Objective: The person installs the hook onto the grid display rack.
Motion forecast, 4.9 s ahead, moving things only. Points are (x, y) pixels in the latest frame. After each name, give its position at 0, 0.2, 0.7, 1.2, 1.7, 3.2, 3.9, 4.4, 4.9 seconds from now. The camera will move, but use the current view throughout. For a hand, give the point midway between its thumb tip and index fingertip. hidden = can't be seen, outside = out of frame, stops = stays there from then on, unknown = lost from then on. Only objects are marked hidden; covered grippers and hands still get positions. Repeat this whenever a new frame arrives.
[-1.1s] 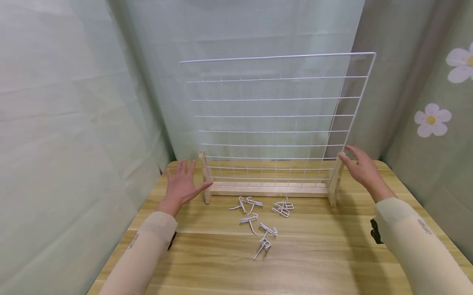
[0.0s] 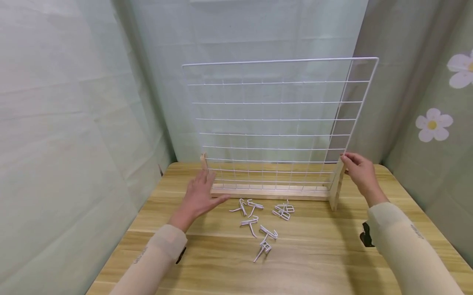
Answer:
left hand: (214, 184) (220, 186) (226, 186) (226, 189) (227, 200) (232, 210) stops

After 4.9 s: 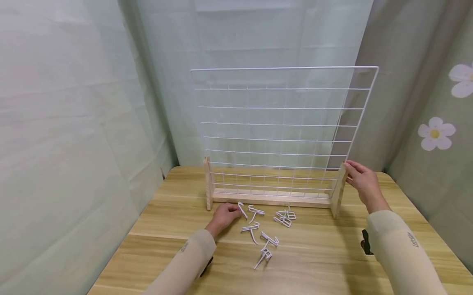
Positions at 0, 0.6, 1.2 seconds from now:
white metal hook: (242, 210) (239, 206) (235, 194)
left hand: (234, 214) (231, 209) (227, 196)

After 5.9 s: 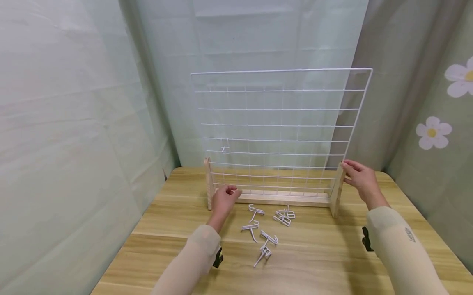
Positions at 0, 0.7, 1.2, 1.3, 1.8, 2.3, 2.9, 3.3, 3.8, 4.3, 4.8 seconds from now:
white metal hook: (256, 211) (256, 211) (256, 211) (256, 211) (256, 210) (255, 209) (256, 210) (256, 210) (253, 207) (250, 203) (246, 193)
left hand: (231, 191) (238, 211) (244, 214) (245, 214) (244, 215) (241, 212) (245, 212) (245, 212) (242, 211) (239, 206) (237, 197)

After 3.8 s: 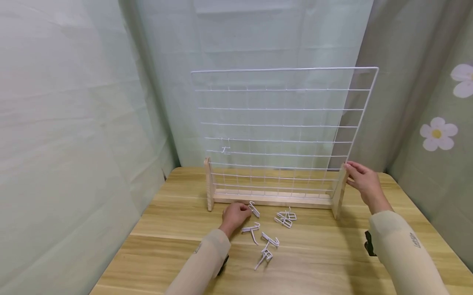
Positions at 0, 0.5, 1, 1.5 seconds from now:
white metal hook: (253, 209) (251, 204) (247, 195) (245, 183)
left hand: (242, 213) (239, 207) (238, 198) (235, 186)

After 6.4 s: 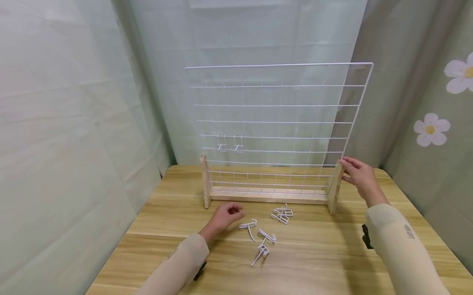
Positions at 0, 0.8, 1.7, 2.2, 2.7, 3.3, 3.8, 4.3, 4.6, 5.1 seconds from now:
white metal hook: (248, 227) (249, 227) (247, 225) (247, 224) (247, 224) (247, 222) (245, 214) (241, 207) (238, 202) (228, 187)
left hand: (235, 213) (237, 221) (235, 221) (237, 225) (238, 226) (238, 224) (235, 216) (232, 211) (228, 205) (221, 190)

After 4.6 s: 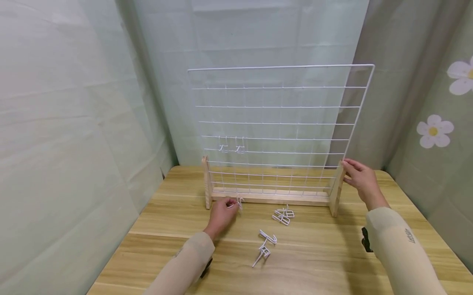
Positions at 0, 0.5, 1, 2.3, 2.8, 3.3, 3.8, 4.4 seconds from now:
white metal hook: (239, 202) (229, 188) (224, 174) (226, 171) stops
left hand: (229, 206) (222, 191) (217, 176) (219, 176) (222, 184) (227, 191) (237, 202) (247, 222)

